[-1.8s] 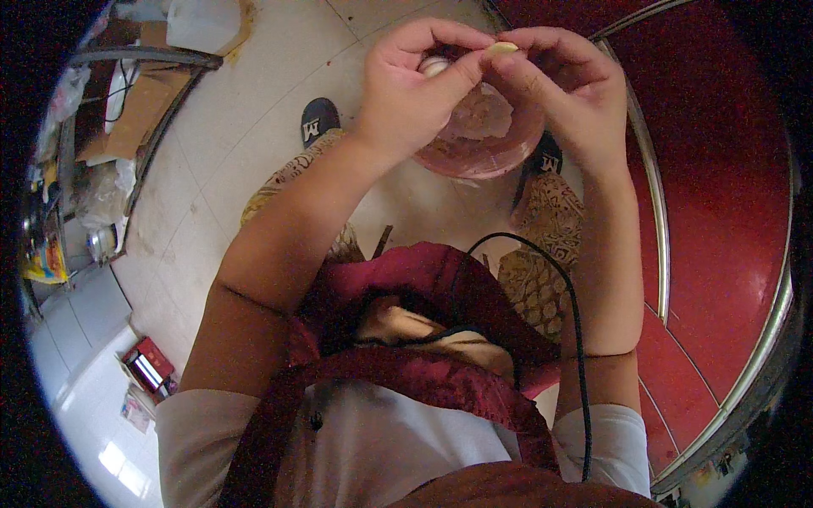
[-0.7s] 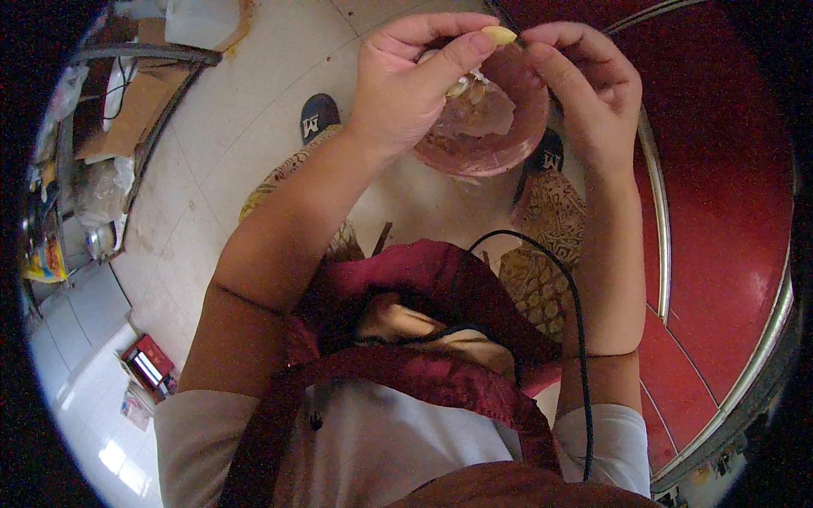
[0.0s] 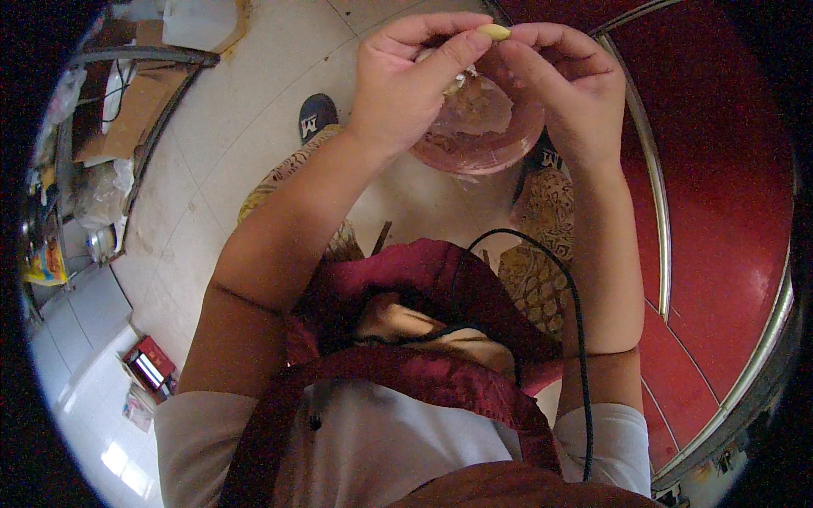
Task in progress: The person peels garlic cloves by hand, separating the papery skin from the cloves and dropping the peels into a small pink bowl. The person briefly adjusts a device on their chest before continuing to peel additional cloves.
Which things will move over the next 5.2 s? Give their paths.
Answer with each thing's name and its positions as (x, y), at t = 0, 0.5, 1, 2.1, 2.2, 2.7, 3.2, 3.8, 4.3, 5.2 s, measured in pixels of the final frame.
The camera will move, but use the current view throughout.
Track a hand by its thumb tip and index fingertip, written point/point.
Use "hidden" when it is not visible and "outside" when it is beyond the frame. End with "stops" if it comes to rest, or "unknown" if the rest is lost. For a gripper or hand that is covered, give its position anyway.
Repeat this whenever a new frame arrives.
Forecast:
peeled garlic clove: (494, 32) (492, 41) (474, 31) hidden hidden hidden hidden hidden hidden hidden
garlic bulb: (442, 70) (431, 61) (403, 53) (471, 49) (474, 51) (480, 46) (485, 51) (476, 59) (481, 66) (484, 61)
left hand: (477, 45)/(487, 23) (464, 49)/(470, 30) (448, 45)/(449, 29) (423, 9)/(469, 19) (439, 14)/(468, 17) (445, 25)/(485, 27) (466, 35)/(506, 24) (455, 41)/(488, 44) (462, 44)/(483, 51) (461, 35)/(503, 54)
right hand: (516, 46)/(512, 35) (527, 43)/(513, 38) (489, 32)/(488, 14) outside (548, 25)/(552, 24) (467, 77)/(491, 49) (497, 71)/(507, 45) (484, 84)/(494, 53) (480, 88)/(492, 57) (510, 73)/(520, 63)

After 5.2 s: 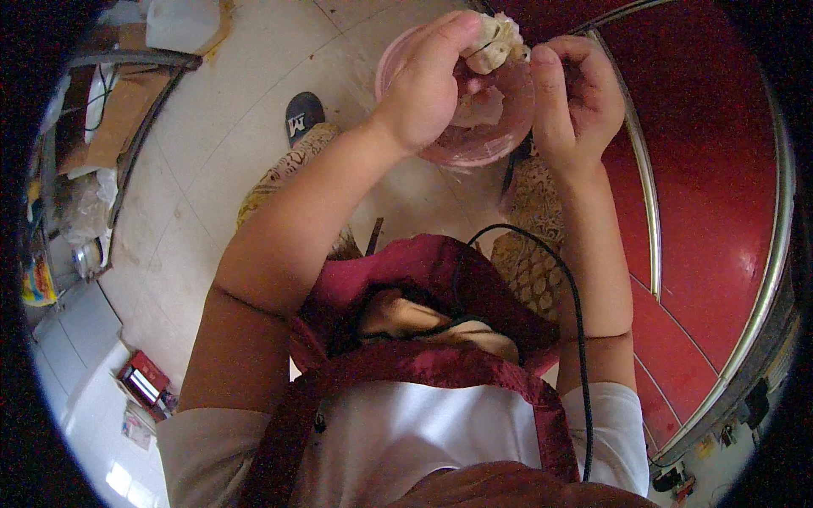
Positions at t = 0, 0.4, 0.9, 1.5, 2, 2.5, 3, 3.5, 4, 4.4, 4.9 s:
garlic bulb: (493, 43) (489, 59) (486, 73) (490, 61) (476, 43) (471, 46) (478, 40) (484, 46) (473, 40) (477, 53) (480, 41)
left hand: (472, 14)/(511, 38) (465, 14)/(493, 54) (499, 27)/(492, 62) outside/(503, 45) (459, 1)/(490, 49) (450, 7)/(480, 50) (458, 16)/(474, 34) (475, 20)/(481, 40) (448, 3)/(488, 35) outside/(492, 39) (494, 38)/(488, 36)
right hand: (520, 56)/(530, 47) (484, 85)/(502, 56) (472, 75)/(490, 47) (511, 58)/(512, 38) (506, 56)/(508, 50) (482, 80)/(486, 77) (490, 57)/(491, 43) (499, 51)/(502, 43) (515, 40)/(507, 40) (504, 53)/(505, 46) (511, 53)/(512, 39)

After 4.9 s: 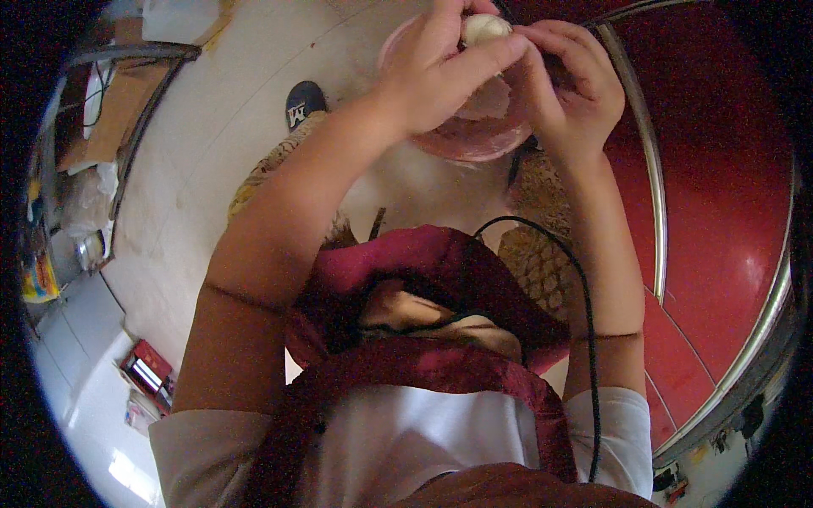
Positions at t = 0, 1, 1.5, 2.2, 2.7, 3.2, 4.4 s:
garlic bulb: (485, 30) (497, 25) (501, 19) (487, 26) (484, 32) (475, 44) hidden
left hand: (500, 28)/(494, 25) (509, 40)/(509, 9) (492, 20)/outside (497, 45)/(492, 5) (487, 50)/(488, 13) (486, 61)/(485, 23) (418, 281)/(423, 250)
right hand: (519, 44)/(520, 29) (549, 36)/(539, 41) (506, 49)/(504, 47) (511, 47)/(515, 38) (498, 53)/(507, 39) (518, 41)/(527, 38) (455, 280)/(450, 267)

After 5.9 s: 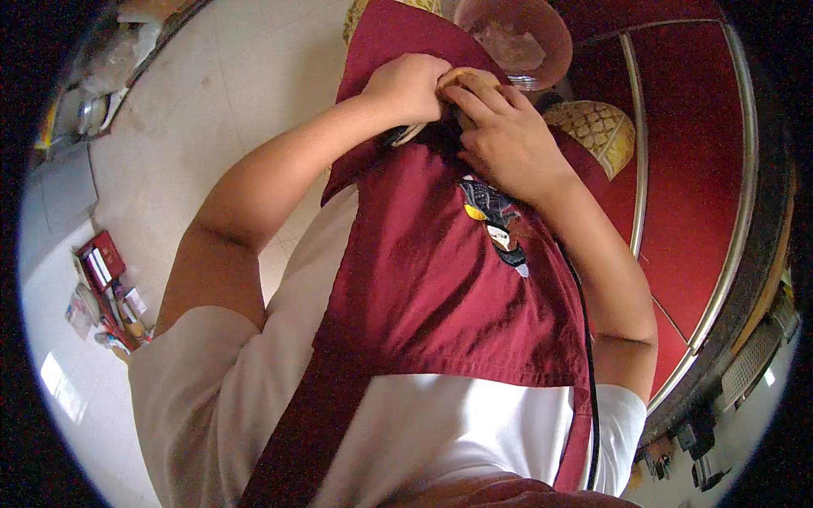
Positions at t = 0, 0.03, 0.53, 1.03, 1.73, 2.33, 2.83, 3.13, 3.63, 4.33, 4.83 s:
left hand: (440, 102)/(439, 90) (440, 102)/(441, 90) (439, 98)/(445, 86) (434, 109)/(435, 81) (430, 121)/(430, 72) (435, 111)/(450, 88) (427, 124)/(450, 98) (431, 124)/(446, 102) (426, 123)/(438, 102) stops
right hand: (469, 148)/(464, 130) (470, 146)/(467, 128) (469, 141)/(466, 114) (458, 132)/(450, 109) (456, 134)/(451, 121) (491, 136)/(495, 102) (489, 124)/(487, 105) (483, 140)/(483, 89) (493, 148)/(484, 88) (498, 142)/(498, 91) (498, 117)/(501, 91)

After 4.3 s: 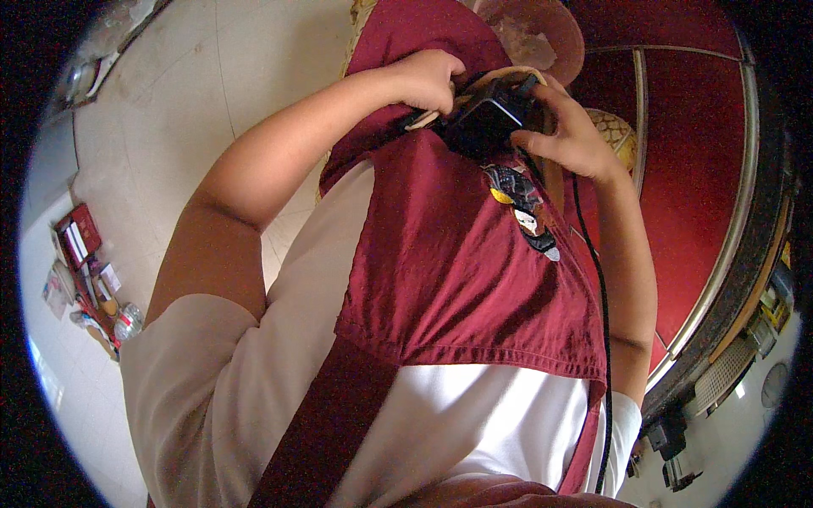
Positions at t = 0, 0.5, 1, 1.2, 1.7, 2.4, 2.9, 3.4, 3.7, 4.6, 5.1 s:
garlic bulb: hidden hidden hidden hidden (437, 1) outside outside outside outside outside outside
left hand: (443, 110)/(452, 92) (442, 108)/(450, 89) (448, 104)/(453, 82) (454, 112)/(456, 89) outside outside (582, 15)/outside (559, 10)/outside (563, 11)/outside outside outside
right hand: (516, 139)/(519, 88) (521, 115)/(521, 89) (489, 156)/(502, 115) (479, 158)/(482, 126) (500, 160)/(495, 149) outside outside (580, 11)/(587, 10) (577, 9)/(582, 8) (594, 5)/outside outside/(576, 4)

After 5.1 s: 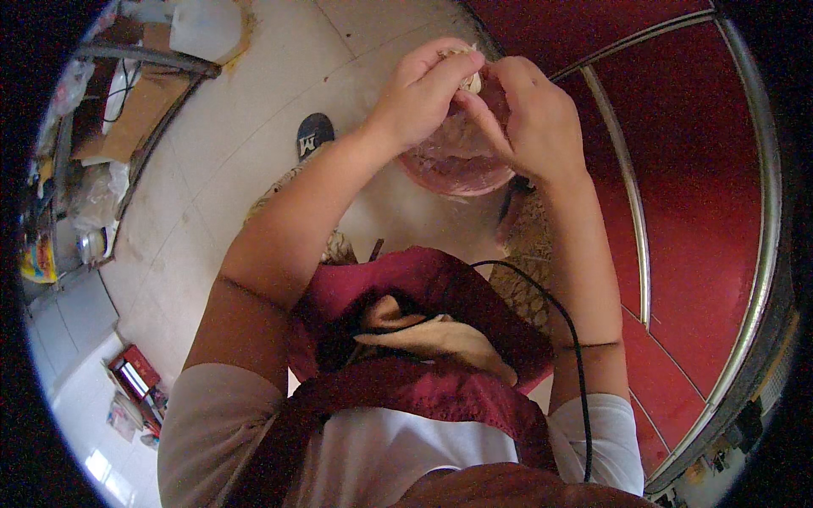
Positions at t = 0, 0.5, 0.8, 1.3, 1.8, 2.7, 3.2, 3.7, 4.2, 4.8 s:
garlic bulb: (466, 74) (471, 93) (478, 104) (479, 112) (478, 110) (474, 111) (482, 113) (479, 118) (480, 118) (466, 100)
left hand: (471, 57)/(481, 67) (473, 72)/(471, 89) (481, 79)/(474, 99) (482, 92)/(472, 117) (476, 92)/(466, 119) (472, 90)/(462, 116) (476, 96)/(465, 120) (478, 95)/(478, 117) (484, 83)/(485, 118) (457, 59)/(490, 95)
right hand: (458, 97)/(488, 78) (455, 103)/(474, 85) (456, 124)/(482, 101) (450, 136)/(481, 111) (458, 131)/(481, 115) (441, 133)/(473, 115) (463, 132)/(473, 117) (471, 135)/(484, 130) (497, 121)/(497, 124) (494, 119)/(494, 86)

